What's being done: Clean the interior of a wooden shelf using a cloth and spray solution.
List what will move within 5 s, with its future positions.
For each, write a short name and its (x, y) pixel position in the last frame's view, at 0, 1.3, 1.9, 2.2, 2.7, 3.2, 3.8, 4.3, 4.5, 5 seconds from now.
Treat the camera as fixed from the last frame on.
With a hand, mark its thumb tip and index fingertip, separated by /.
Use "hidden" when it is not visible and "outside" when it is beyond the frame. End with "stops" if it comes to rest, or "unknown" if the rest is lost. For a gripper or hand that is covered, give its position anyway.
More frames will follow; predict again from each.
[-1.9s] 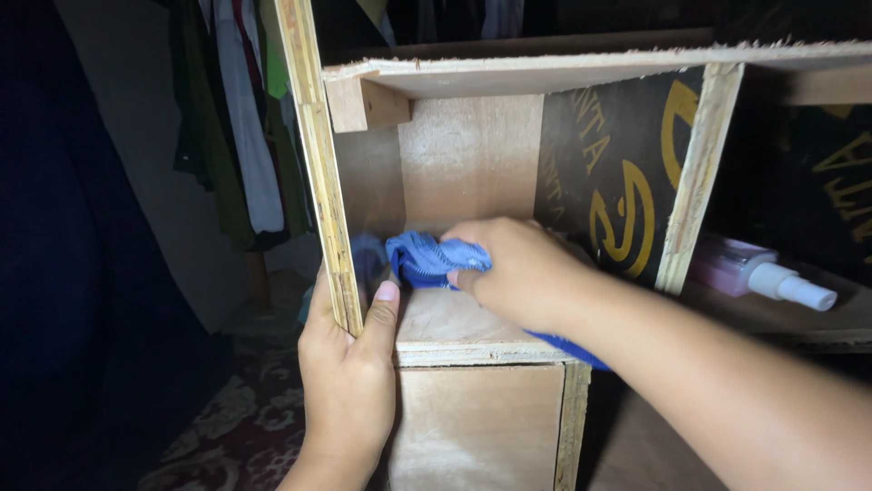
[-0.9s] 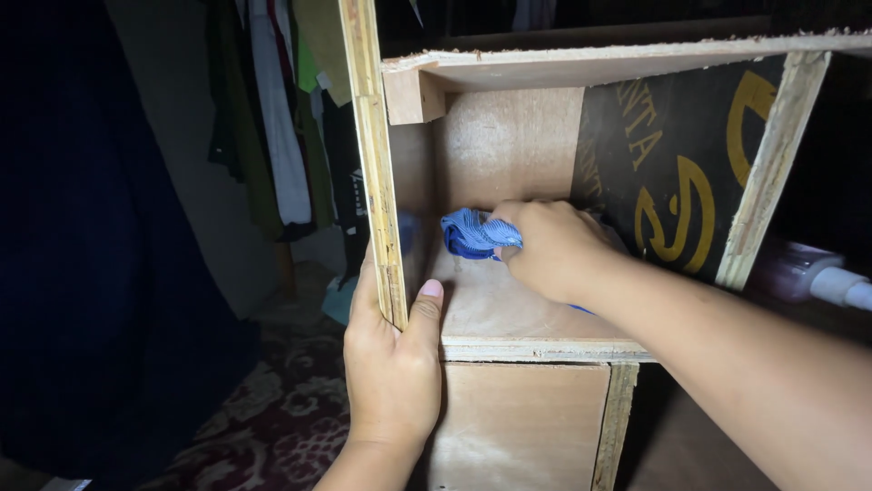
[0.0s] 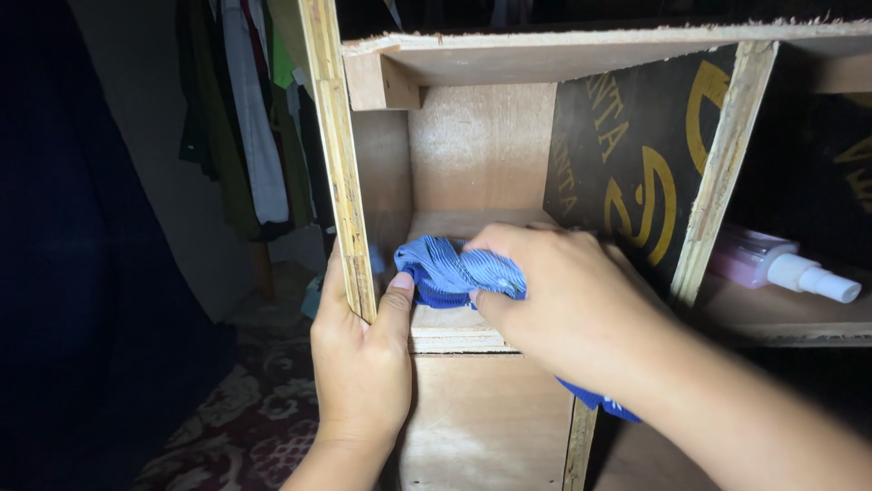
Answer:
blue striped cloth: (470, 274) (465, 230) (467, 230) (465, 228) (464, 227) (463, 227) (464, 227) (493, 193) (514, 200) (499, 211)
right hand: (476, 298)/(470, 261) (467, 247)/(466, 217) (461, 245)/(465, 219) (455, 253)/(467, 215) (454, 246)/(467, 214) (453, 245)/(466, 214) (454, 253)/(464, 213) (503, 206)/(483, 164) (512, 181)/(506, 132) (504, 170)/(496, 176)

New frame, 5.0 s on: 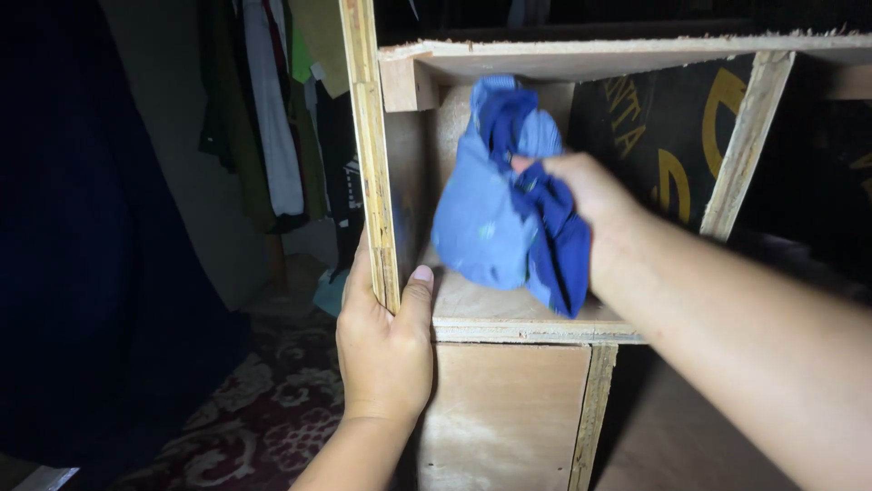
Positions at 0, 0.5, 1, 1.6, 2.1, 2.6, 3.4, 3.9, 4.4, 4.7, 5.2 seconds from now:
blue striped cloth: (511, 205) (498, 243) (505, 271) (483, 255) (478, 227) (474, 227) (485, 276) (478, 290) (476, 286) (475, 272) (473, 253)
left hand: (424, 271)/(382, 215) (416, 271)/(380, 221) (408, 281)/(374, 214) (423, 274)/(380, 212) (425, 275)/(377, 214) (422, 264)/(374, 216) (416, 275)/(372, 227) (412, 275)/(369, 228) (412, 276)/(375, 229) (413, 277)/(376, 228) (414, 277)/(383, 234)
right hand: (516, 165)/(509, 171) (500, 227)/(476, 178) (484, 185)/(506, 229) (438, 287)/(435, 234) (461, 242)/(462, 222) (468, 243)/(467, 223) (468, 298)/(469, 262) (467, 311)/(471, 268) (467, 306)/(473, 275) (460, 295)/(466, 262) (459, 275)/(467, 248)

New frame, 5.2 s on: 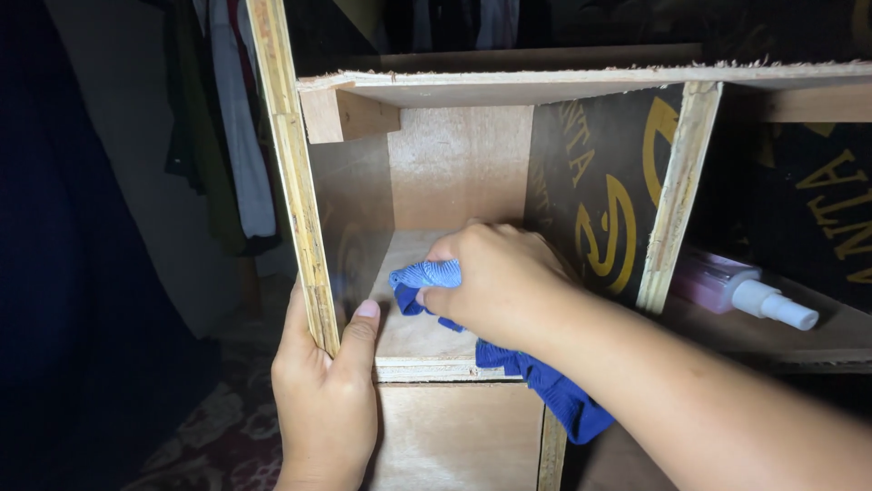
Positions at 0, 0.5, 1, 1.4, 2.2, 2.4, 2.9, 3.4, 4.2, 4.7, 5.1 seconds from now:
blue striped cloth: (436, 280) (441, 256) (437, 262) (446, 278) (460, 306) (462, 308) (469, 316) stops
right hand: (421, 303)/(430, 274) (435, 275)/(441, 243) (428, 283)/(437, 256) (435, 300)/(443, 260) (440, 327)/(455, 287) (443, 330)/(455, 292) (459, 338)/(464, 306) (453, 339)/(464, 301) (467, 342)/(469, 301) (460, 342)/(465, 308) (465, 341)/(472, 312)

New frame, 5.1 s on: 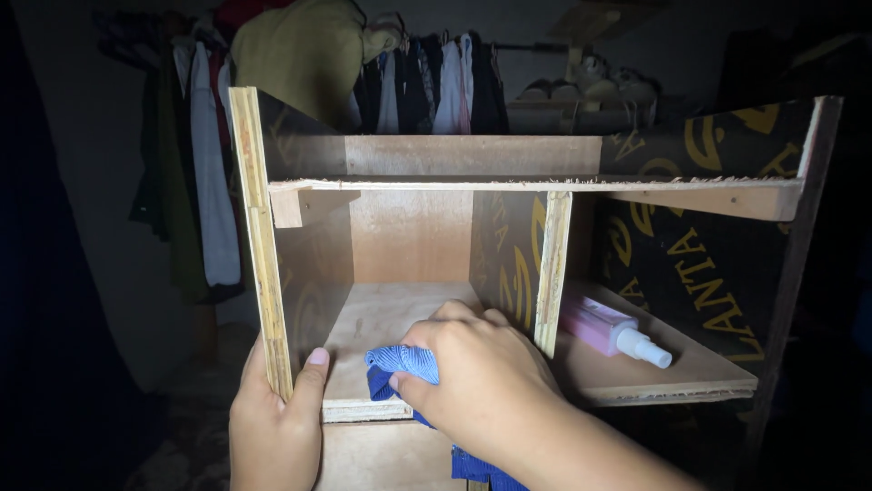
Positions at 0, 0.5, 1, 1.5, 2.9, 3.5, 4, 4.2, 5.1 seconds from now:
blue striped cloth: (410, 366) (401, 358) (399, 346) (395, 323) (400, 360) (403, 353) (403, 328) stops
left hand: (320, 354)/(295, 315) (310, 355)/(276, 310) (308, 359)/(273, 316) (305, 364)/(268, 319) (310, 363)/(274, 318) (312, 362)/(278, 312) (314, 358)/(281, 312) (314, 360)/(279, 314) (314, 363)/(273, 312)
right hand: (400, 388)/(410, 360) (394, 379)/(400, 345) (390, 365)/(397, 334) (388, 341)/(398, 314) (391, 379)/(398, 344) (392, 374)/(403, 340) (392, 346)/(409, 319) (393, 340)/(409, 315) (394, 348)/(412, 318)

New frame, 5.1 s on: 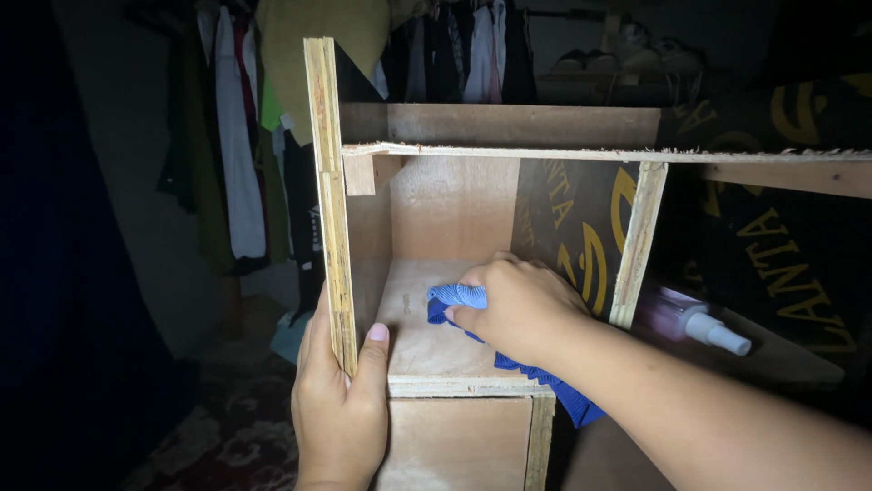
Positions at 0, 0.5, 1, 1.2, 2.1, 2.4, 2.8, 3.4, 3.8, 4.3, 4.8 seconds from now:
blue striped cloth: (462, 299) (464, 304) (461, 311) (461, 317) (461, 317) (458, 305) (458, 299) (459, 300) (459, 307) (462, 318) (462, 328)
right hand: (454, 319)/(467, 290) (453, 325)/(465, 297) (451, 334)/(457, 303) (449, 340)/(455, 307) (454, 339)/(458, 306) (455, 325)/(460, 292) (454, 319)/(461, 289) (455, 321)/(464, 289) (454, 328)/(464, 295) (453, 341)/(461, 308) (454, 350)/(461, 313)

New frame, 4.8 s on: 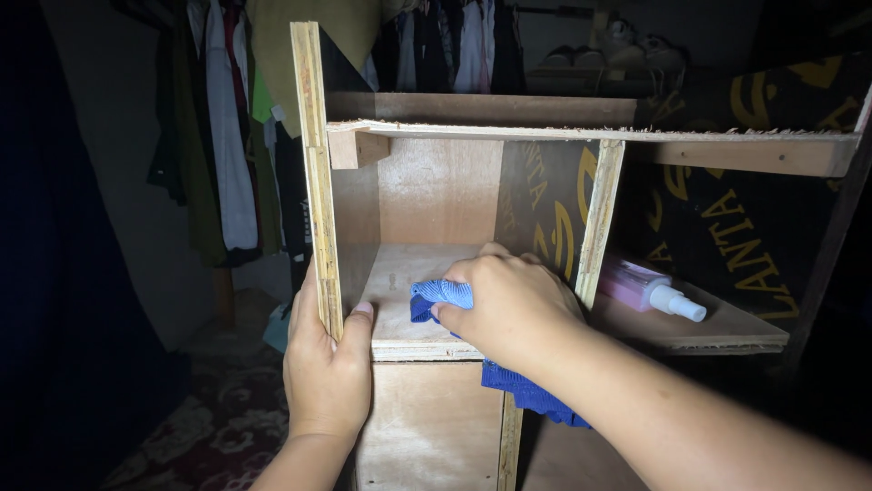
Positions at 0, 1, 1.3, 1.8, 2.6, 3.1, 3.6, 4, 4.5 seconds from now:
blue striped cloth: (448, 297) (438, 284) (437, 281) (438, 289) (437, 304) (420, 291) (420, 276) (420, 274) (428, 281)
left hand: (365, 308)/(323, 248) (356, 242)/(330, 209) (358, 243)/(321, 200) (352, 246)/(319, 197) (357, 243)/(322, 194) (349, 243)/(320, 198) (353, 242)/(315, 195) stops
right hand: (440, 317)/(449, 285) (432, 305)/(445, 273) (431, 303)/(445, 270) (430, 311)/(447, 279) (430, 327)/(439, 295) (414, 310)/(426, 289) (412, 294)/(425, 275) (414, 292)/(418, 271) (420, 301)/(434, 277)

